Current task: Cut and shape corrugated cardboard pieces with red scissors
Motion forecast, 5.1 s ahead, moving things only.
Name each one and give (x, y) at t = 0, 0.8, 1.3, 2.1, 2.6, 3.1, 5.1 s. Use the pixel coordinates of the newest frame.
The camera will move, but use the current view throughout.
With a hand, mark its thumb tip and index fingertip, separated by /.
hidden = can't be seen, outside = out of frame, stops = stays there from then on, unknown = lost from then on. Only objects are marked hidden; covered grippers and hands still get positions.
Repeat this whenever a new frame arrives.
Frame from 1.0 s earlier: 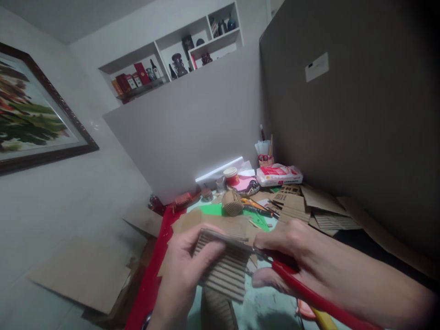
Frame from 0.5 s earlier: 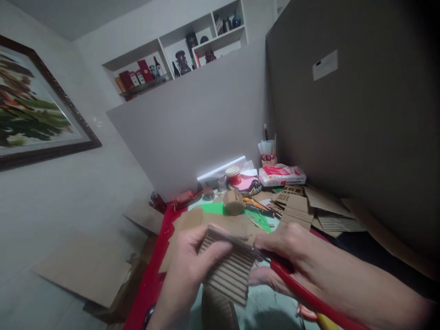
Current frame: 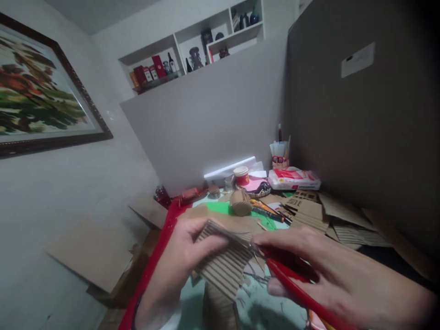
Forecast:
red-handled scissors: (274, 262) (276, 266) (279, 266) (272, 239) (278, 243) (290, 258) hidden
small ribbed corrugated cardboard piece: (224, 260) (227, 263) (230, 265) (235, 248) (232, 243) (219, 255) (230, 260)
left hand: (233, 236)/(235, 239) (240, 238)/(235, 242) (243, 242)/(237, 247) (250, 233)/(241, 224) (233, 226)/(234, 220) (223, 241)/(224, 228) (230, 248)/(233, 239)
right hand: (267, 285)/(251, 258) (252, 267)/(265, 284) (246, 266)/(276, 282) (245, 254)/(252, 233) (254, 253)/(259, 242) (280, 311)/(265, 262) unknown

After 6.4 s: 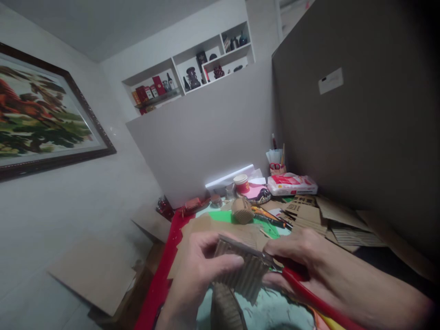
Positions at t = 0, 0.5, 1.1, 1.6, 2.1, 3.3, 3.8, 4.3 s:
red-handled scissors: (283, 270) (284, 273) (277, 227) (276, 237) hidden (287, 247) stops
small ribbed corrugated cardboard piece: (241, 270) (244, 272) (232, 257) hidden hidden hidden hidden (237, 251)
left hand: (245, 261)/(245, 253) (249, 261)/(248, 251) (236, 248)/(238, 243) (213, 234)/(226, 233) (266, 255)/(272, 263) (279, 280)/(294, 294) (258, 267)/(280, 262) (234, 232)/(235, 220)
right hand: (264, 279)/(281, 291) (260, 284)/(275, 287) (270, 236)/(269, 229) (272, 235)/(272, 230) unknown

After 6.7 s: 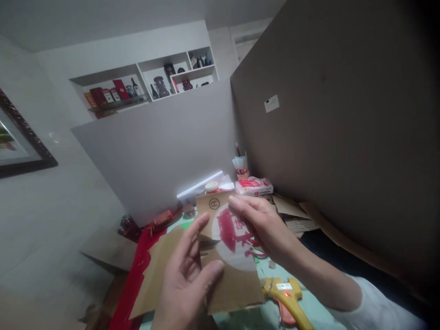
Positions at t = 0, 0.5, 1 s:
cardboard sheet with red and white logo: (230, 249) (225, 258) (227, 260)
left hand: (224, 254)/(205, 217) (218, 251)/(209, 245) (207, 246)/(201, 231)
right hand: (227, 196)/(238, 222) (224, 202)/(222, 207) (225, 200)/(226, 201)

